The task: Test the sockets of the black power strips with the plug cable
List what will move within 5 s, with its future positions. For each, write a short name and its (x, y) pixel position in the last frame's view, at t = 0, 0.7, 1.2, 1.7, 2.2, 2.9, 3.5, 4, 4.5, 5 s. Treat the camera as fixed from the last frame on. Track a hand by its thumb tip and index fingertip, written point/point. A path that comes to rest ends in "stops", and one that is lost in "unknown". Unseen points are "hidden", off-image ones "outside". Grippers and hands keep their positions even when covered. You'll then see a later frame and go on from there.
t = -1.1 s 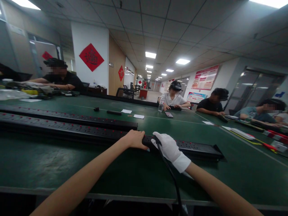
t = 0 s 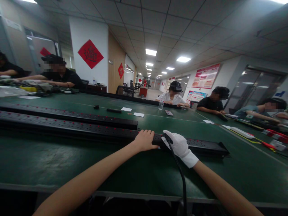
black plug with cable: (167, 139) (167, 139) (167, 139) (166, 139) (167, 139) (166, 138) (169, 132) (160, 135) (157, 135) (157, 134)
right hand: (165, 138)/(164, 131) (165, 138)/(164, 132) (164, 138)/(164, 131) (165, 138)/(164, 131) (165, 139)/(164, 131) (165, 139)/(163, 130) (168, 135)/(168, 125) (161, 131)/(158, 129) (155, 135)/(156, 131) (156, 136)/(156, 128)

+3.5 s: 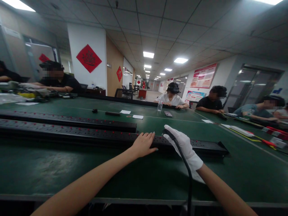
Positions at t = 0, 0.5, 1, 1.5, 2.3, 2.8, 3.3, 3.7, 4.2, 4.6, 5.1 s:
black plug with cable: (168, 133) (159, 136) (155, 136) stops
right hand: (167, 136)/(166, 126) (160, 132)/(157, 130) (154, 137)/(154, 132) (155, 137)/(154, 129) (155, 137)/(155, 129) (157, 140)/(156, 131) (157, 140)/(156, 130) (158, 140)/(156, 130) (161, 140)/(156, 130) stops

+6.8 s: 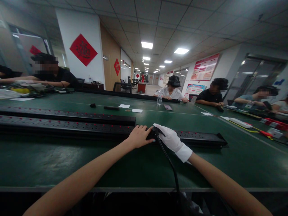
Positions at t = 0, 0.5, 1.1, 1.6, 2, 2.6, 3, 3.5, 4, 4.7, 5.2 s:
right hand: (160, 133)/(155, 124) (160, 133)/(155, 124) (160, 133)/(155, 124) (160, 133)/(155, 124) (160, 133)/(155, 124) (155, 140)/(155, 124) (155, 139)/(155, 124) (157, 138)/(155, 124) (153, 140)/(154, 124) (154, 139)/(154, 124) (156, 138)/(155, 124)

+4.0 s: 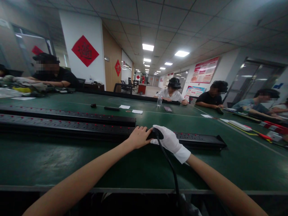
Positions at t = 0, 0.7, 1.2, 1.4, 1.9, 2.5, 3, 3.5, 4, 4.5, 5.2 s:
right hand: (153, 141)/(154, 125) (154, 140)/(154, 125) (156, 139)/(155, 125) (157, 139)/(155, 125) (157, 141)/(155, 125) (156, 140)/(155, 124) (158, 138)/(155, 125) (155, 138)/(156, 124) stops

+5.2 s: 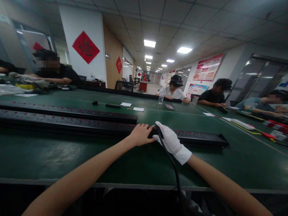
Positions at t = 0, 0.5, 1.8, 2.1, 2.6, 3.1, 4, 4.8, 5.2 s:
black plug with cable: (158, 130) (158, 130) (158, 130) (158, 129) (157, 130) (156, 130) (167, 131) (157, 129) (159, 131)
long black power strip: (117, 128) (117, 128) (117, 128) (117, 128) (117, 128) (117, 128) (123, 130) stops
right hand: (156, 135)/(157, 122) (156, 135)/(157, 122) (157, 136)/(157, 122) (156, 136)/(157, 122) (156, 136)/(157, 122) (154, 132)/(155, 124) (163, 129)/(164, 127) (155, 124)/(153, 124) (156, 126)/(153, 124)

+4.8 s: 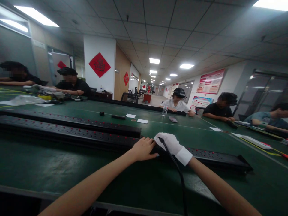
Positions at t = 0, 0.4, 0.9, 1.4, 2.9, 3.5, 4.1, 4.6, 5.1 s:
right hand: (158, 137)/(157, 138) (159, 140)/(156, 138) (158, 144)/(155, 138) stops

